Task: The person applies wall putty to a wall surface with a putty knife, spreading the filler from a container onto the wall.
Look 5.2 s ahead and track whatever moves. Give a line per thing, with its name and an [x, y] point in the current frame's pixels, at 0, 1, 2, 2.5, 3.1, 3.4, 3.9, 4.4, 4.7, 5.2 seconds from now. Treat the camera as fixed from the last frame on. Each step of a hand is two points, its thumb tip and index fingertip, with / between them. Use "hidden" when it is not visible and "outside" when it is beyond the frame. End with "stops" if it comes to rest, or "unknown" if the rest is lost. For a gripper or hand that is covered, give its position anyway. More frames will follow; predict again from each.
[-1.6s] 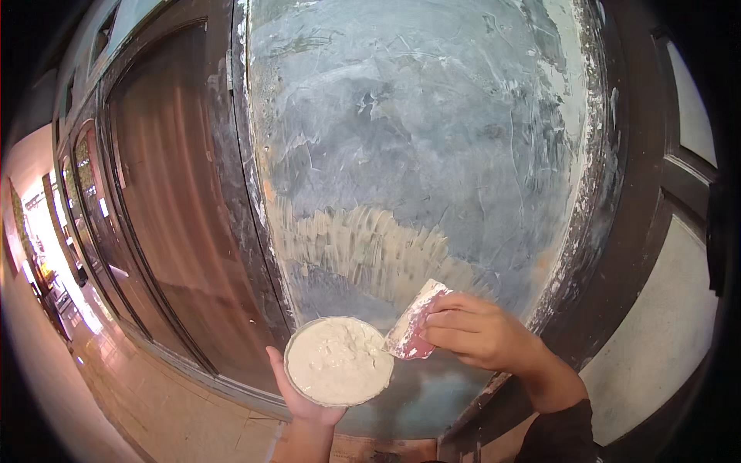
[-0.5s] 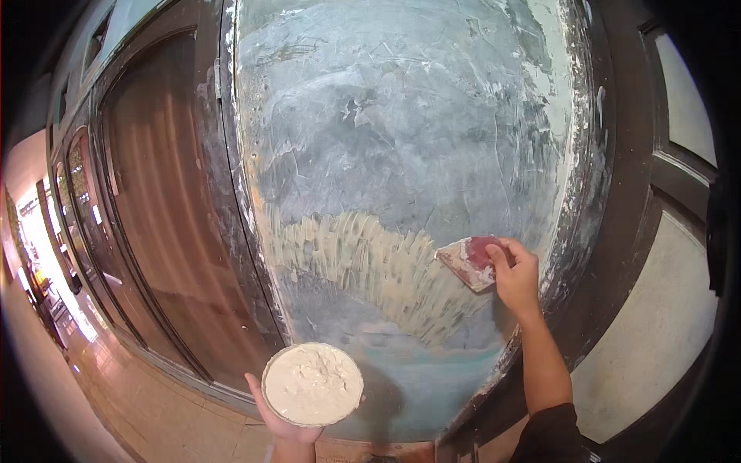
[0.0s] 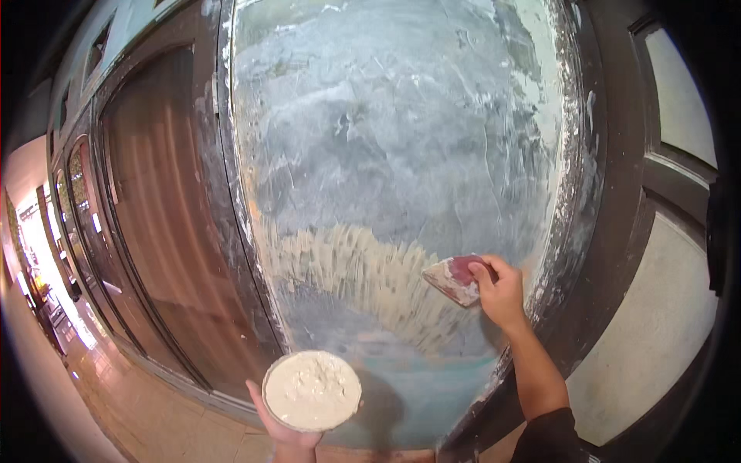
round container of white putty: [311, 391] [318, 392] [332, 382] [321, 373] [299, 368] [306, 368] [306, 375] [309, 371] stops
red putty knife: [455, 279] [462, 271] [416, 340] [387, 352] [349, 338] [348, 340] [490, 270] [483, 267] stops
left hand: [245, 385]/[287, 358] [252, 384]/[298, 358] [260, 373]/[312, 346] [253, 361]/[304, 336] [238, 351]/[289, 330] [244, 349]/[295, 331] [248, 352]/[303, 338] unknown
right hand: [471, 265]/[473, 264] [481, 256]/[480, 256] [450, 357]/[435, 349] [421, 379]/[396, 374] [376, 359]/[358, 354] [376, 356]/[358, 351] [506, 254]/[507, 253] [498, 254]/[501, 254] stops

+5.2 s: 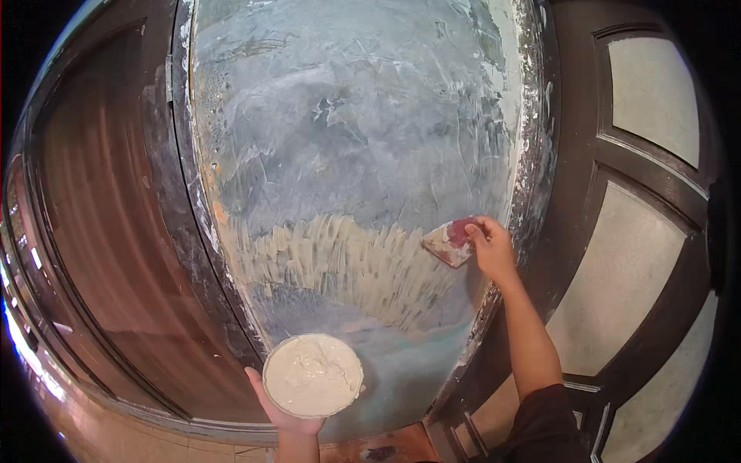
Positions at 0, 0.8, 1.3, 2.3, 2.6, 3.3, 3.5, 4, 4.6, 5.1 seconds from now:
round container of white putty: [313, 376] [317, 369] [319, 369] [341, 371] [340, 373] [344, 363] [340, 365] [346, 369] stops
red putty knife: [452, 242] [395, 321] [392, 349] [399, 330] [398, 330] [462, 255] [452, 255] [448, 250] [451, 243] [454, 253]
left hand: [247, 371]/[293, 340] [239, 369]/[305, 331] [244, 369]/[296, 334] [261, 370]/[320, 333] [261, 372]/[320, 336] [266, 365]/[324, 329] [265, 367]/[320, 326] [273, 378]/[321, 333] [274, 390]/[318, 344] [276, 389]/[319, 341]
right hand: [465, 228]/[465, 227] [427, 323]/[416, 320] [415, 364]/[403, 360] [427, 343]/[414, 336] [428, 342]/[414, 334] [476, 245]/[478, 245] [468, 239]/[470, 239] [462, 234]/[463, 233] [467, 229]/[466, 228] [470, 239]/[469, 239]

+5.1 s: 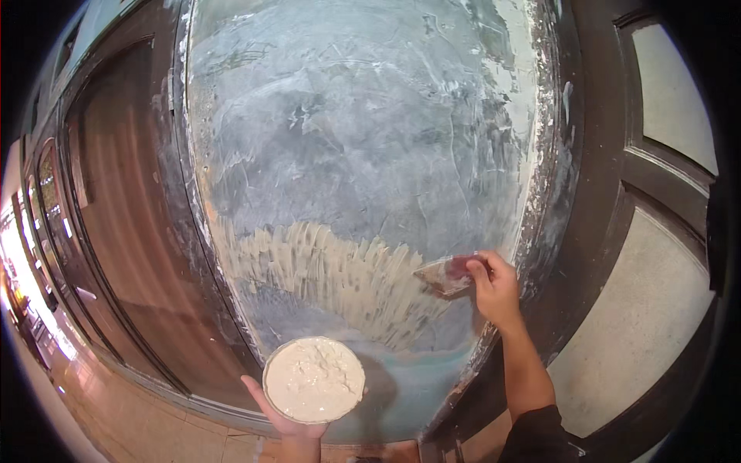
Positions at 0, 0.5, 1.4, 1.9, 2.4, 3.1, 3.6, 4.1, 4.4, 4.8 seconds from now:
round container of white putty: [314, 380] [322, 381] [311, 389] [278, 377] [267, 373] [249, 367] [226, 373] [225, 376] [221, 378] [215, 376]
red putty knife: [448, 277] [405, 358] [370, 353] [321, 342] [298, 332] [258, 261] [244, 197] [248, 184] [240, 191] [242, 190]
left hand: [242, 379]/[293, 344] [245, 377]/[301, 341] [232, 384]/[293, 351] [207, 367]/[262, 340] [198, 359]/[253, 336] [189, 354]/[238, 333] [172, 359]/[215, 338] [172, 363]/[212, 341] [169, 364]/[210, 343] [164, 363]/[206, 344]
right hand: [468, 263]/[468, 263] [433, 370]/[424, 366] [398, 364]/[385, 361] [348, 358]/[332, 351] [326, 350]/[304, 338] [276, 253]/[275, 245] [244, 173]/[256, 170] [246, 161]/[259, 160] [240, 170]/[252, 168] [242, 167]/[254, 164]

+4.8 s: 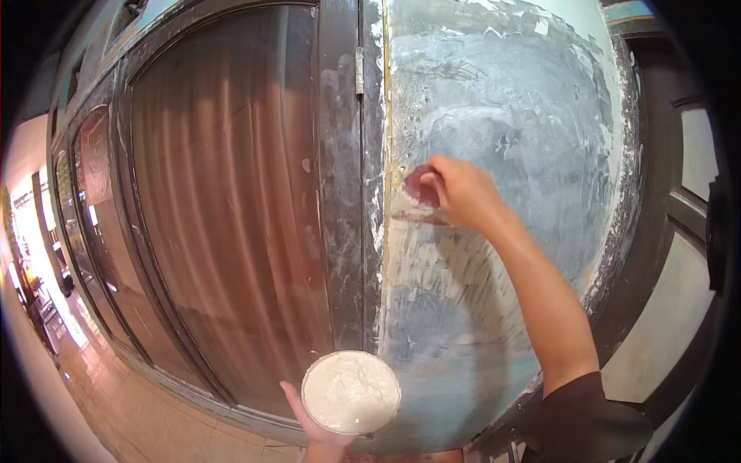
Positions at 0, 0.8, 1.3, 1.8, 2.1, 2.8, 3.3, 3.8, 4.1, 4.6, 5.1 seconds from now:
round container of white putty: [351, 392] [329, 374] [331, 371] [341, 380] [348, 382] [349, 377] [352, 371] [347, 372] stops
red putty knife: [418, 197] [383, 259] [383, 325] [389, 323] [394, 318] [444, 211] [443, 199] [440, 199] [444, 198] [434, 199] [431, 201]
left hand: [279, 385]/[336, 358] [257, 366]/[311, 337] [252, 356]/[316, 328] [259, 364]/[324, 336] [266, 364]/[330, 337] [271, 360]/[336, 335] [276, 356]/[339, 331] [274, 356]/[339, 332] [275, 358]/[336, 334] [271, 360]/[326, 334] [269, 359]/[326, 334]
right hand: [425, 175]/[432, 174] [420, 242]/[404, 235] [400, 356]/[395, 341] [401, 356]/[399, 341] [409, 352]/[403, 337] [467, 205]/[459, 198] [459, 182]/[459, 179] [461, 178]/[457, 178] [462, 173]/[457, 175] [451, 178]/[448, 181] [447, 179]/[442, 181]

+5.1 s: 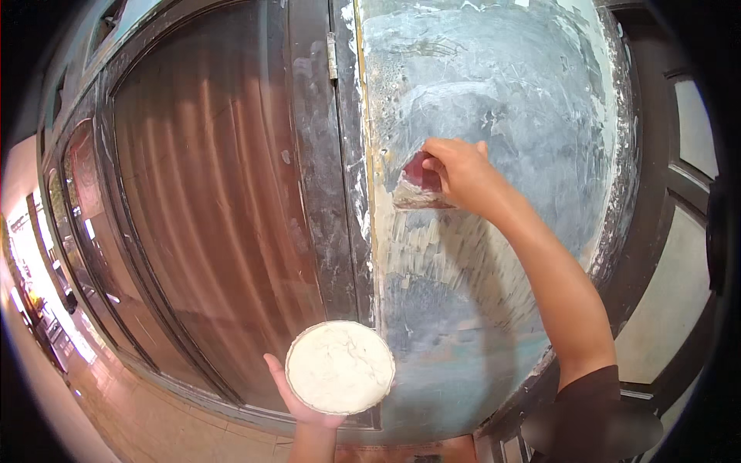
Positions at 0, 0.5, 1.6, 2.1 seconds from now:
round container of white putty: [340, 367] [344, 367] [361, 376] [373, 382]
red putty knife: [419, 184] [415, 177] [421, 316] [445, 321]
left hand: [264, 357]/[320, 328] [269, 356]/[324, 328] [282, 361]/[343, 332] [302, 362]/[365, 337]
right hand: [433, 160]/[429, 162] [432, 155]/[428, 155] [415, 277]/[431, 282] [435, 294]/[450, 295]

